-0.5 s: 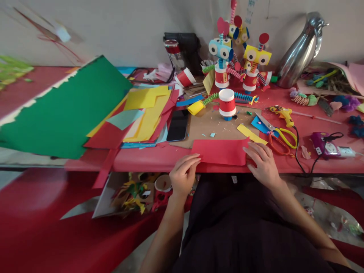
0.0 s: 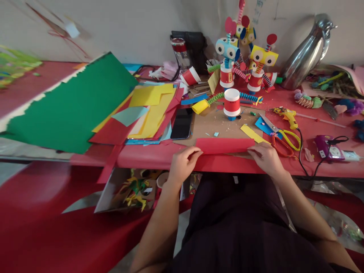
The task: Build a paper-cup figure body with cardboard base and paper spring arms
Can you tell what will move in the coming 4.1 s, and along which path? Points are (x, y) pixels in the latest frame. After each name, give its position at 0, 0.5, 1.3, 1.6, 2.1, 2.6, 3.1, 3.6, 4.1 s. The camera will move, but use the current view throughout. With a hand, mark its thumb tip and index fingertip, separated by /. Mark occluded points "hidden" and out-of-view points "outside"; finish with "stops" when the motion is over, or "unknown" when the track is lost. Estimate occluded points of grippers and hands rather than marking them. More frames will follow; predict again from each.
long red paper piece: (225, 146) (227, 144) (224, 144) (224, 144) (225, 144) (227, 145) (229, 140) (224, 151) (197, 137)
left hand: (200, 150)/(202, 153) (204, 140)/(204, 141) (215, 147)/(222, 142) (232, 159)/(229, 143) (221, 157)/(219, 142) (218, 147)/(219, 144) (221, 148)/(217, 150) (234, 155)/(228, 154) (209, 144)/(204, 140)
right hand: (250, 150)/(246, 152) (250, 144)/(250, 138) (244, 149)/(232, 144) (233, 157)/(231, 144) (226, 160)/(225, 147) (248, 159)/(247, 147) (257, 156)/(257, 143) (230, 175)/(236, 183) (284, 146)/(282, 138)

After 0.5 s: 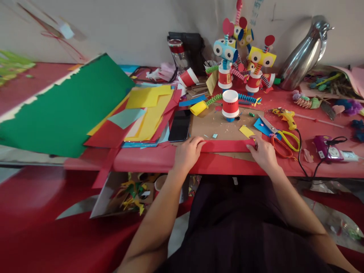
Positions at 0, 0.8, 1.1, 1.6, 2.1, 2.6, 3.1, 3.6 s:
long red paper piece: (226, 146) (223, 146) (223, 146) (224, 146) (226, 146) (228, 141) (223, 153) (196, 140)
left hand: (203, 142)/(203, 143) (214, 149)/(221, 144) (232, 160)/(228, 145) (220, 159)/(218, 144) (217, 149)/(218, 146) (220, 150)/(216, 153) (233, 157)/(228, 157) (208, 146)/(203, 142)
right hand: (249, 146)/(249, 139) (243, 151)/(231, 146) (233, 159)/(230, 146) (226, 162)/(224, 149) (247, 161)/(247, 149) (256, 158)/(256, 145) (229, 178)/(236, 185) (284, 147)/(281, 139)

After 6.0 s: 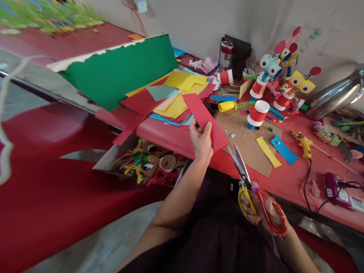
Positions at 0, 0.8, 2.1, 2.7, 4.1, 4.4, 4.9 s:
long red paper piece: (206, 122) (207, 122) (210, 121) (218, 122) (230, 136) (232, 136) (229, 138)
scissors with red and yellow handles: (251, 189) (251, 189) (249, 181) (250, 177) (254, 173) (255, 169) (257, 176)
left hand: (212, 121)/(200, 118) (212, 120)/(200, 117) (218, 122)/(211, 118) (224, 126)/(220, 119) (233, 136)/(232, 131) (233, 122)/(231, 124) (233, 125)/(230, 128)
right hand: (267, 199)/(241, 193) (271, 198)/(242, 198) (277, 181)/(243, 184) (278, 177)/(244, 182) (279, 176)/(244, 182) (274, 173)/(238, 176) (286, 184)/(246, 190)

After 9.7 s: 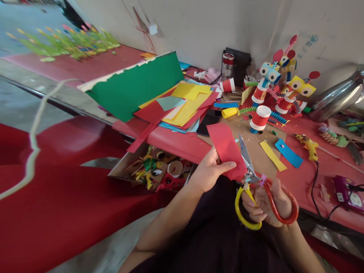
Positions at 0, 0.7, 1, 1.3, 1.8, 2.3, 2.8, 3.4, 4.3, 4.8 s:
long red paper piece: (227, 151) (224, 146) (226, 151) (221, 150) (237, 158) (248, 154) (249, 151) (248, 149) (255, 147) (243, 147)
scissors with red and yellow handles: (255, 181) (256, 182) (257, 186) (269, 178) (305, 160) (294, 154) (295, 148) stops
left hand: (240, 163)/(232, 148) (232, 146)/(229, 145) (234, 151)/(230, 147) (231, 151)/(230, 144) (235, 173)/(234, 171) (236, 147)/(246, 149) (241, 142)/(250, 146) (239, 140)/(250, 144) (243, 137)/(252, 143) (206, 128)/(202, 134)
right hand: (278, 178)/(249, 200) (278, 183)/(246, 203) (277, 187)/(245, 202) (292, 186)/(253, 197) (294, 165)/(299, 162) (289, 159)/(293, 156) (289, 154)/(294, 148) (310, 152)/(314, 154) (267, 148)/(264, 150) (266, 152)/(257, 152)

